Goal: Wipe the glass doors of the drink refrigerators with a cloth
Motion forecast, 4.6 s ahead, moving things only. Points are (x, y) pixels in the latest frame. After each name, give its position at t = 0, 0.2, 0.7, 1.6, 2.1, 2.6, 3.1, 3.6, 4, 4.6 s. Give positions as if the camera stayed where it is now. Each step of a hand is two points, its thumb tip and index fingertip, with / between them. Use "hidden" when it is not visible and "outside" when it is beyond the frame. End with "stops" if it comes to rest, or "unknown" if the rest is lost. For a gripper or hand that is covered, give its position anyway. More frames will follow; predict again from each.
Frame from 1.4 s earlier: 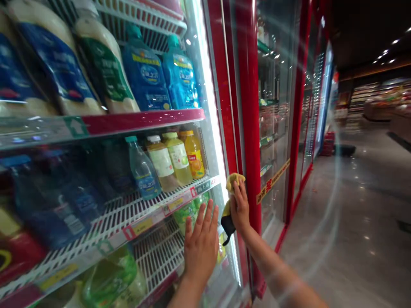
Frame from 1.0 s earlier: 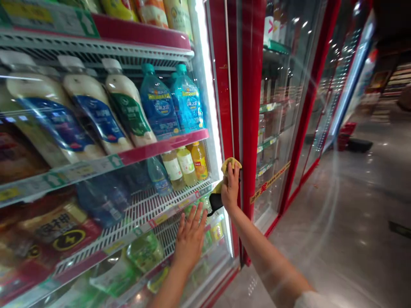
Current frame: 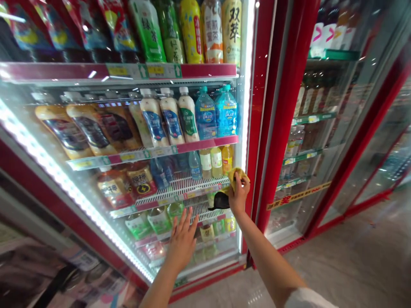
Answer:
yellow and black cleaning cloth: (234, 185) (221, 203) (205, 209) (175, 215) (156, 227) (144, 232) (123, 238) (113, 254) (74, 263) outside
left hand: (190, 235)/(200, 215) (193, 236)/(200, 215) (183, 229)/(185, 211) (146, 251)/(150, 230) (125, 260)/(133, 238) (107, 272)/(115, 248) (98, 281)/(107, 257) (84, 298)/(90, 269) (47, 307)/(45, 277) outside
right hand: (232, 188)/(233, 176) (225, 205)/(217, 198) (209, 213)/(200, 207) (180, 220)/(173, 208) (162, 231)/(154, 219) (146, 239)/(137, 230) (126, 243)/(109, 239) (110, 261)/(97, 260) (79, 273)/(51, 280) outside

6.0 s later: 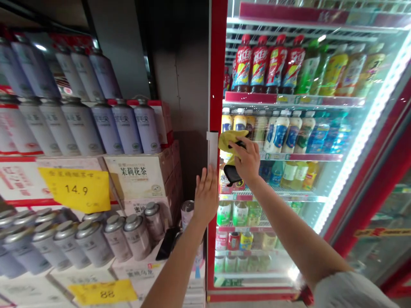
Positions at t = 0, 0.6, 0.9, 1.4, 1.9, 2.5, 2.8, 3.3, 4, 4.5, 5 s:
yellow and black cleaning cloth: (232, 147) (229, 176) (227, 204) (228, 197) (232, 208) (252, 200) (262, 210) (275, 209) (305, 197) (319, 196) (330, 197)
left hand: (213, 190)/(215, 170) (207, 205)/(213, 188) (206, 218)/(213, 201) (210, 219)/(218, 203) (217, 224)/(225, 207) (230, 225)/(236, 207) (238, 220)/(242, 203) (250, 216)/(254, 199) (266, 213)/(274, 198) (282, 210)/(289, 196) (294, 209)/(302, 196)
right hand: (238, 153)/(228, 144) (220, 185)/(215, 178) (219, 214)/(214, 205) (227, 207)/(220, 205) (228, 219)/(222, 216) (252, 212)/(245, 207) (259, 218)/(251, 212) (274, 216)/(266, 208) (302, 208)/(302, 196) (316, 206)/(314, 195) (327, 206)/(328, 194)

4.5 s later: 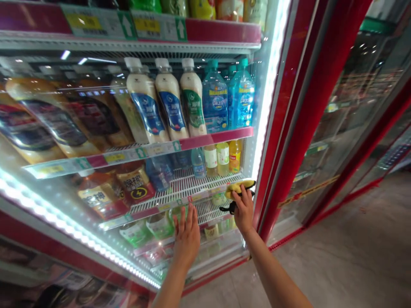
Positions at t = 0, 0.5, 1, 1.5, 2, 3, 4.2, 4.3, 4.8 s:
yellow and black cleaning cloth: (238, 192) (252, 188) (255, 184) (257, 192) (263, 171) (263, 163) (263, 173) (262, 169) (264, 161)
left hand: (196, 225)/(196, 209) (210, 219)/(215, 203) (214, 215)/(218, 199) (216, 215)/(224, 201) (225, 205)/(234, 193) (235, 192)/(242, 176) (221, 200)/(228, 184) stops
right hand: (237, 204)/(231, 194) (249, 199)/(248, 187) (251, 193)/(254, 180) (254, 194)/(263, 183) (258, 179)/(266, 166) (258, 174)/(262, 160) (260, 175)/(267, 160) (259, 174)/(266, 159) (259, 168)/(268, 152)

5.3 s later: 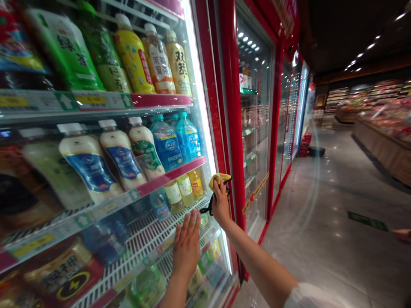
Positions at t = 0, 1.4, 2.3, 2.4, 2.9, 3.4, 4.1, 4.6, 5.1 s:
yellow and black cleaning cloth: (218, 186) (220, 161) (223, 185) (217, 179) (214, 190) (204, 203) (179, 238) (163, 250) (125, 281)
left hand: (197, 236)/(200, 215) (198, 204)/(199, 188) (191, 218)/(189, 203) (189, 221)/(185, 206) (180, 241)/(170, 227) (162, 260)/(149, 247) (132, 292)/(107, 282) outside/(90, 305) unknown
right hand: (216, 197)/(213, 183) (218, 174)/(210, 164) (223, 194)/(216, 189) (216, 193)/(211, 184) (210, 203)/(206, 194) (198, 217)/(192, 209) (177, 252)/(163, 254) (163, 262)/(144, 264) (122, 297)/outside

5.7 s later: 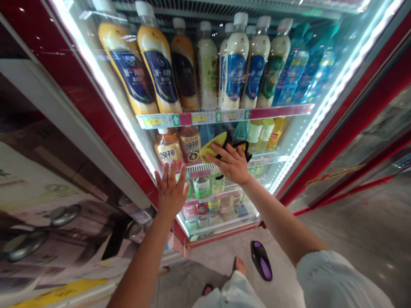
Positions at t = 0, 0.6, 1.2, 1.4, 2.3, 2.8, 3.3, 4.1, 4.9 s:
yellow and black cleaning cloth: (223, 149) (213, 143) (172, 153) (180, 161) (157, 165) (143, 136) (160, 121) (174, 134) (238, 126)
left hand: (188, 183)/(185, 165) (174, 188)/(166, 171) (152, 201)/(143, 184) (141, 207)/(128, 190) (131, 209)/(105, 194) (134, 201)/(109, 184) (137, 194)/(109, 177) (158, 179)/(143, 160) (180, 163)/(167, 138)
right hand: (213, 161)/(202, 154) (201, 160)/(193, 147) (168, 170)/(152, 160) (169, 175)/(153, 173) (144, 184)/(128, 181) (137, 155)/(109, 147) (157, 142)/(129, 127) (170, 150)/(147, 140) (224, 134)/(216, 116)

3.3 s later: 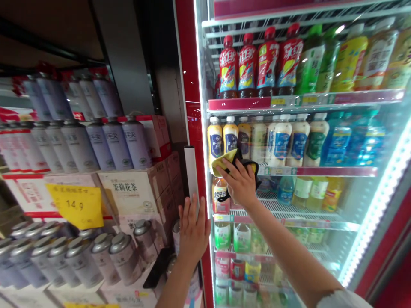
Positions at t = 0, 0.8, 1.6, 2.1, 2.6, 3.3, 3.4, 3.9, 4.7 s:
yellow and black cleaning cloth: (232, 169) (238, 177) (291, 177) (311, 169) (339, 172) (372, 153) (392, 145) outside outside
left hand: (208, 217)/(203, 200) (222, 209)/(222, 192) (239, 200)/(238, 181) (257, 197)/(257, 178) (292, 191)/(297, 173) (337, 187)/(347, 166) (341, 186)/(353, 165) (368, 182)/(388, 159) (362, 173)/(380, 150)
right hand: (227, 181)/(216, 171) (233, 188)/(222, 179) (277, 182)/(272, 168) (294, 174)/(290, 159) (320, 177)/(318, 164) (360, 161)/(349, 152) (375, 154)/(367, 142) (410, 139)/(404, 124) outside

